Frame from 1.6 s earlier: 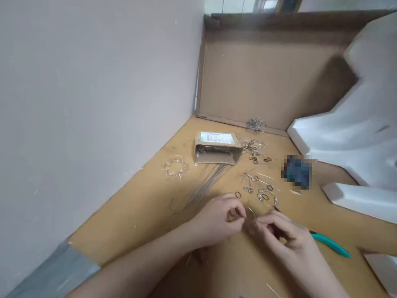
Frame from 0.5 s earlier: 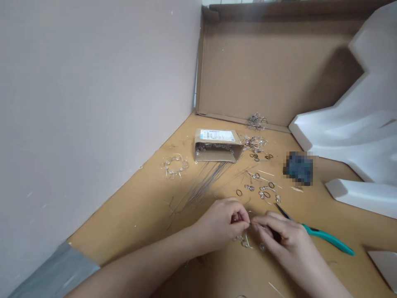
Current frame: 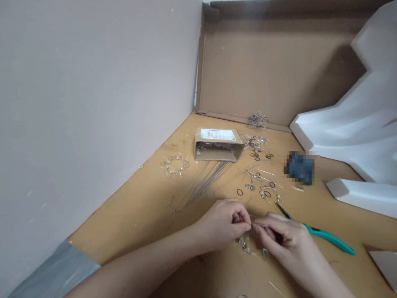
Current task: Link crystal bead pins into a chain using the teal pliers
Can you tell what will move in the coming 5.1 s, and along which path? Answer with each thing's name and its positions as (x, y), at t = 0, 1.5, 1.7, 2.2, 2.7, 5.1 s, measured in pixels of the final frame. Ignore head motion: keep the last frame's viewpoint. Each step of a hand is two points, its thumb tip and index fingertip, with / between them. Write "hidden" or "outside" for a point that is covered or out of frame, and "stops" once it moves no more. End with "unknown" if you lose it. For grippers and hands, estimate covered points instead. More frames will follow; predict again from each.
crystal bead and pin chain: (250, 243) (248, 242) (248, 243) (247, 247) (252, 246) (234, 228)
left hand: (247, 227)/(250, 229) (240, 223)/(244, 227) (241, 223)/(244, 227) (238, 223)/(242, 227) (246, 227)/(248, 232) (243, 205)/(241, 213)
right hand: (257, 226)/(253, 235) (255, 225)/(252, 235) (253, 226)/(250, 234) (254, 227)/(249, 235) (255, 221)/(254, 234) (328, 250)/(316, 231)

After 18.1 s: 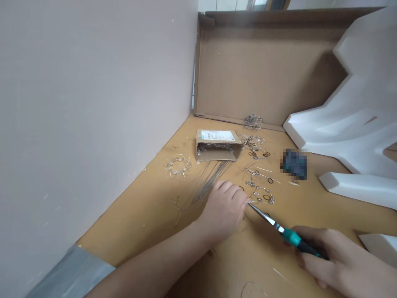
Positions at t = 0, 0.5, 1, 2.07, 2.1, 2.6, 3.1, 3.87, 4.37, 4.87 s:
crystal bead and pin chain: (247, 204) (249, 207) (252, 209) (245, 212) (246, 212) (249, 206) (248, 218) (247, 210) stops

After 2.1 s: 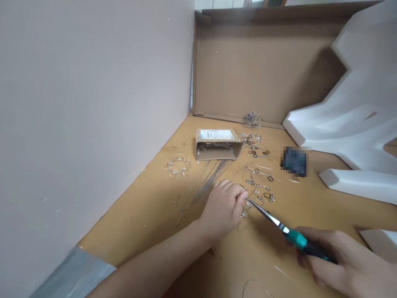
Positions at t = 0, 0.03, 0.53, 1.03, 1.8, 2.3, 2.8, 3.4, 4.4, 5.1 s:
teal-handled needle-nose pliers: (297, 238) (298, 240) (299, 241) (300, 241) (295, 239) hidden hidden (286, 227) (287, 226) (289, 226)
crystal bead and pin chain: (246, 210) (246, 211) (250, 205) (248, 216) (247, 208) (247, 207) (247, 206) (247, 218) stops
right hand: (303, 255)/(291, 256) (304, 256)/(292, 258) (302, 259)/(309, 277) (306, 255)/(300, 252) (299, 253)/(292, 245) unknown

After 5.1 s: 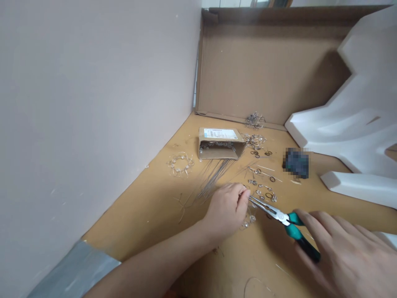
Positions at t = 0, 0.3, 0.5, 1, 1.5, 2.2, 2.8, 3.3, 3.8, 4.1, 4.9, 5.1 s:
teal-handled needle-nose pliers: (293, 224) (294, 225) (294, 225) (300, 221) (287, 218) (308, 208) stops
left hand: (247, 191)/(246, 204) (247, 191)/(248, 204) (247, 190)/(248, 203) (247, 189)/(246, 203) (257, 196)/(255, 204) (252, 196)/(253, 201) (255, 198)/(256, 206) (256, 192)/(253, 201) (254, 193)/(258, 204) (255, 194)/(259, 206) (261, 206)/(258, 206) (263, 204)/(258, 204)
right hand: (295, 236)/(300, 224) (297, 235)/(301, 227) (303, 237)/(300, 223) (305, 235)/(304, 214) (283, 224)/(288, 212) (258, 205)/(256, 214) (260, 209)/(255, 215) (261, 207)/(258, 213) (263, 208)/(257, 209) (261, 211)/(254, 212) (271, 202)/(267, 205) (272, 202)/(267, 204)

